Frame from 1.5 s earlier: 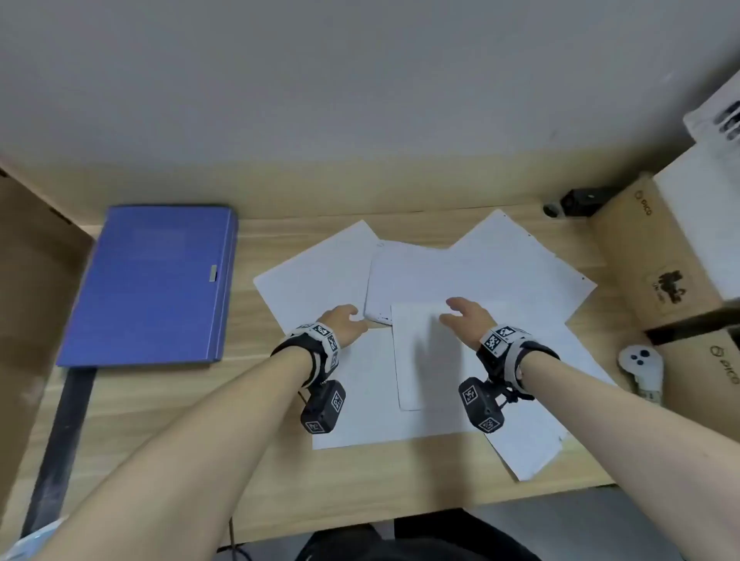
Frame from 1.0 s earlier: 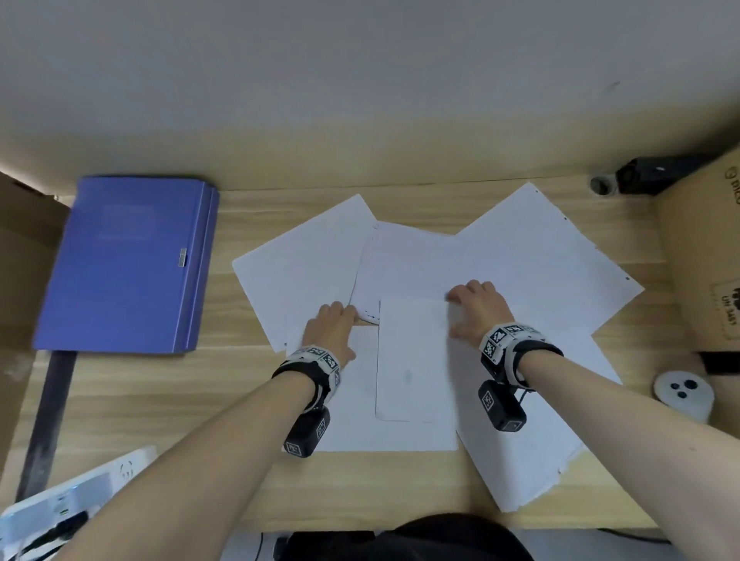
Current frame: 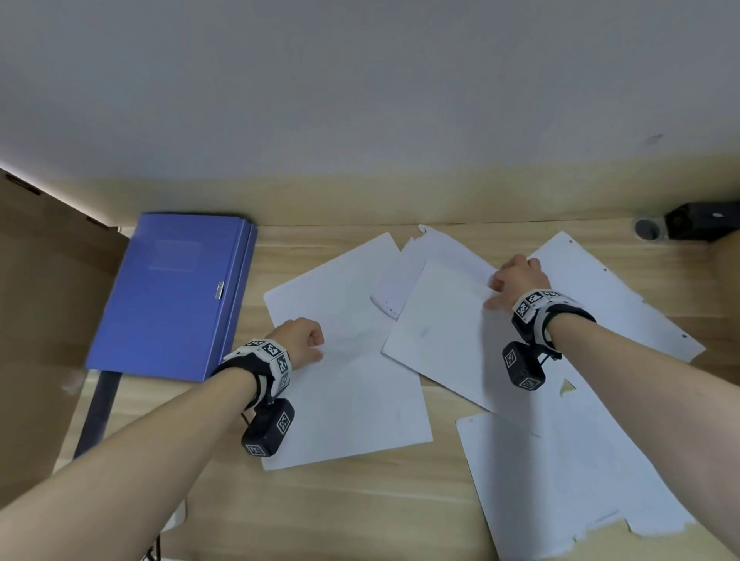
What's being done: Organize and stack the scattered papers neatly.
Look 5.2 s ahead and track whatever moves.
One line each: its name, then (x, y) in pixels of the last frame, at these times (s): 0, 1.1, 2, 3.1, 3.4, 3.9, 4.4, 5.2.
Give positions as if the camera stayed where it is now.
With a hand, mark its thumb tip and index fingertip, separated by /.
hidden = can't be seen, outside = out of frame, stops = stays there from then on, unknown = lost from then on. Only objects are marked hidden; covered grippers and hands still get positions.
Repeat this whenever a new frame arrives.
stack of white papers: (468, 324) (480, 263) (435, 356) (450, 366) (450, 366) (450, 366) (450, 366) (434, 364)
white sheet with printed form: (345, 403) (320, 265) (379, 293) (417, 379) (417, 379) (417, 379) (417, 379) hidden
white sheet with printed map: (607, 307) (607, 307) (607, 307) (584, 306) (562, 316) (540, 277) (455, 353) hidden
white sheet with printed text: (333, 289) (333, 289) (333, 289) (346, 303) (356, 302) (380, 272) (367, 249) (430, 368)
left hand: (320, 355)/(318, 346) (258, 256)/(269, 254) (336, 353)/(344, 362) (366, 288)/(369, 274) (355, 291)/(328, 258) (349, 270)/(354, 272) (335, 276)/(344, 261) (448, 429)/(453, 377)
right hand: (492, 306)/(493, 296) (507, 281)/(500, 276) (457, 399)/(453, 387) (603, 315)/(609, 304) (585, 313)/(618, 299) (595, 286)/(585, 280) (452, 403)/(435, 384) (573, 454)/(564, 391)

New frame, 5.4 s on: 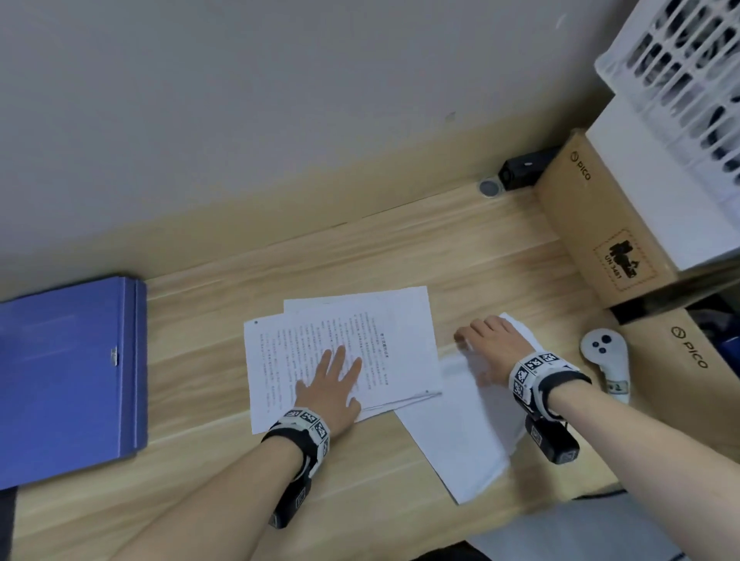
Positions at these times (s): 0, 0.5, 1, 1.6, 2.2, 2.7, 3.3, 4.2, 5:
stack of white papers: (342, 356) (322, 380) (324, 395) (324, 395) (324, 395) (335, 394) (322, 390) (290, 309) (305, 326)
white sheet with printed text: (333, 363) (322, 390) (308, 412) (308, 412) hidden hidden hidden hidden hidden
torn white sheet with small table: (474, 411) (453, 343) (338, 321) (308, 391) (323, 388) (334, 398) hidden hidden hidden
left hand: (355, 398)/(360, 359) (339, 390)/(326, 354) (241, 344)/(273, 360) (241, 400)/(252, 388) (230, 353)/(215, 328) (280, 413)/(265, 388) (289, 390)/(282, 381) (243, 306)/(232, 291) (252, 322)/(256, 319)
right hand: (481, 378)/(462, 341) (479, 321)/(484, 319) (389, 336)/(373, 347) (357, 415)/(344, 384) (358, 356)/(363, 359) (361, 367)/(382, 346) (346, 371)/(352, 357) (322, 295)/(329, 291) (334, 265)/(342, 269)

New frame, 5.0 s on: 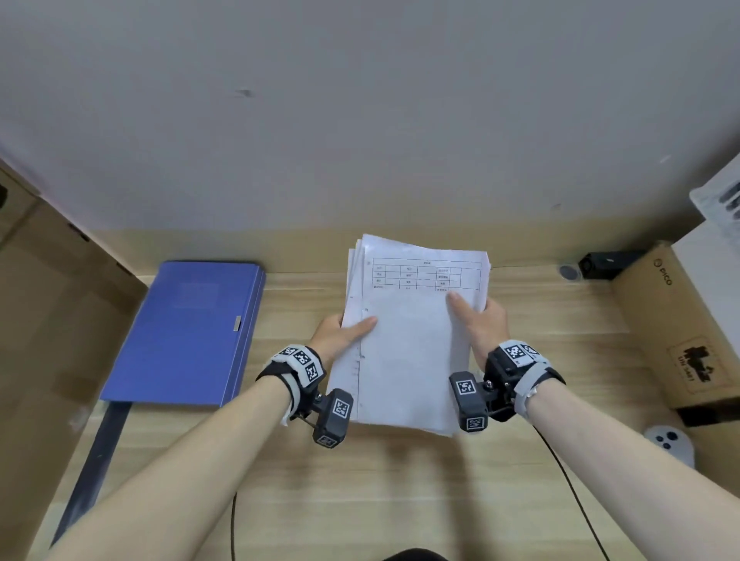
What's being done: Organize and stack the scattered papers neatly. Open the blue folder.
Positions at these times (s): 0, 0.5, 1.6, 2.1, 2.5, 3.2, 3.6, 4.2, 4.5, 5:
stack of white papers: (413, 335) (418, 412) (401, 405) (406, 292) (412, 329) (418, 353) (436, 377) (451, 378) (450, 378) (457, 373)
left hand: (376, 319)/(373, 319) (364, 387)/(370, 396) (360, 395)/(367, 389) (361, 305)/(364, 293) (384, 335)/(384, 314) (392, 370)/(387, 358) (398, 385)/(393, 372) (420, 377)/(411, 370) (387, 364)/(380, 351) (225, 332)/(220, 321)
right hand: (450, 293)/(451, 299) (467, 362)/(466, 382) (430, 367)/(434, 367) (438, 305)/(441, 296) (437, 327)/(440, 309) (441, 336)/(446, 333) (465, 360)/(470, 356) (498, 371)/(489, 364) (489, 356)/(500, 339) (339, 340)/(342, 335)

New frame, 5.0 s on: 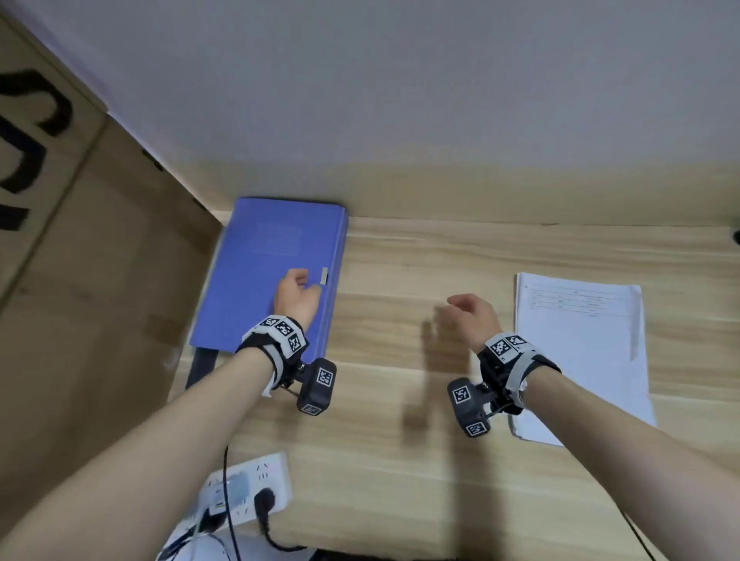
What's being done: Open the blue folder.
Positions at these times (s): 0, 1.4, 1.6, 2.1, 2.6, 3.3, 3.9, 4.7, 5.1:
blue plastic folder: (272, 275) (418, 324) (414, 326) (411, 324) (412, 325) (415, 325) (412, 326) (375, 318) (374, 316)
left hand: (315, 287)/(307, 272) (369, 340)/(362, 330) (375, 345)/(349, 319) (460, 365)/(439, 320) (472, 351)/(461, 350) (476, 330)/(455, 341) (434, 315)/(445, 289) (264, 320)/(278, 263) (308, 359)/(310, 313)
right hand: (445, 307)/(446, 300) (470, 353)/(468, 342) (478, 352)/(470, 347) (511, 344)/(501, 343) (528, 348)/(515, 347) (481, 318)/(484, 323) (488, 331)/(481, 324) (457, 354)/(458, 347) (458, 358)/(464, 334)

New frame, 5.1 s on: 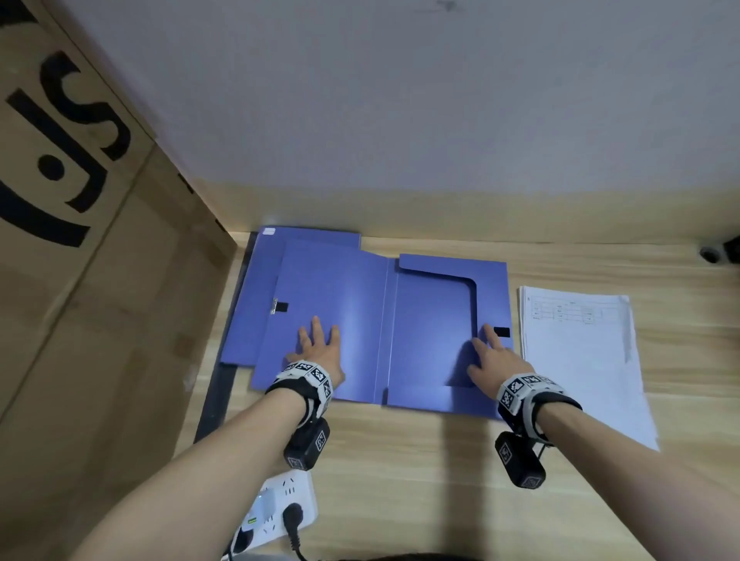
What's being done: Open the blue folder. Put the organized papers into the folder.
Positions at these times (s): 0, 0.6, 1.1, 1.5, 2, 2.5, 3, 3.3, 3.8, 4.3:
stack of white papers: (584, 362) (584, 362) (580, 366) (589, 366) (589, 296) (447, 258) (449, 281) (420, 293) (352, 317) (377, 322)
left hand: (332, 372)/(331, 327) (458, 319)/(452, 293) (565, 351)/(530, 336) (563, 352)/(549, 347) (540, 295)/(510, 280) (397, 281)/(401, 263) (416, 301)/(410, 294) (389, 305)/(381, 301) (321, 315)/(307, 318) (350, 325)/(336, 327)
right hand: (474, 365)/(477, 344) (551, 345)/(544, 331) (639, 372)/(639, 370) (624, 364)/(627, 359) (643, 299)/(649, 287) (489, 274)/(485, 261) (473, 284)/(477, 278) (449, 283)/(451, 280) (468, 336)/(476, 301) (471, 336)/(474, 305)

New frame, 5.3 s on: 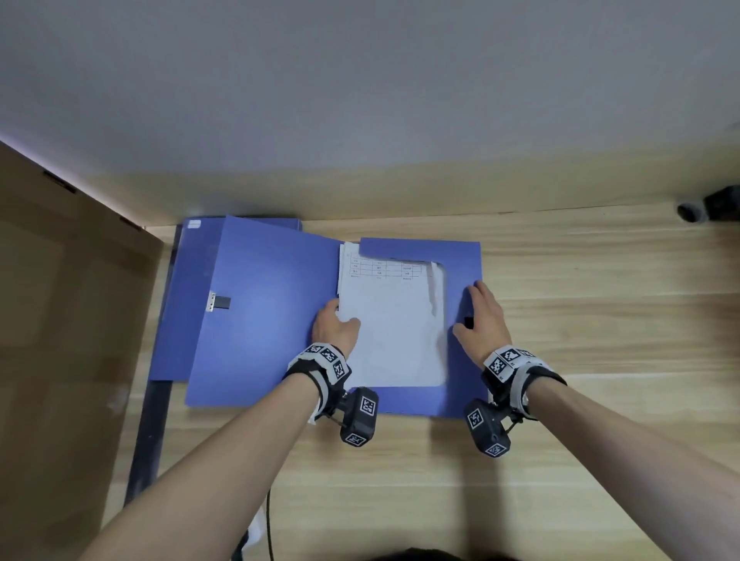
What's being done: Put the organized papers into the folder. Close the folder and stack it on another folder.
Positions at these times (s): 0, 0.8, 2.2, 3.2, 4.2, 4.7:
stack of white papers: (391, 318) (407, 322) (404, 325) hidden hidden hidden
blue plastic folder: (341, 322) (348, 323) (349, 325) (424, 331) (413, 323) (386, 323)
left hand: (352, 322)/(352, 307) (378, 324)/(380, 305) (223, 344)/(195, 319) (394, 352)/(399, 340) (382, 346)/(357, 338) (342, 359)/(317, 345)
right hand: (459, 325)/(471, 289) (467, 327)/(472, 289) (447, 363)/(454, 340) (494, 351)/(488, 358) (475, 327)/(484, 332) (458, 328)/(456, 337)

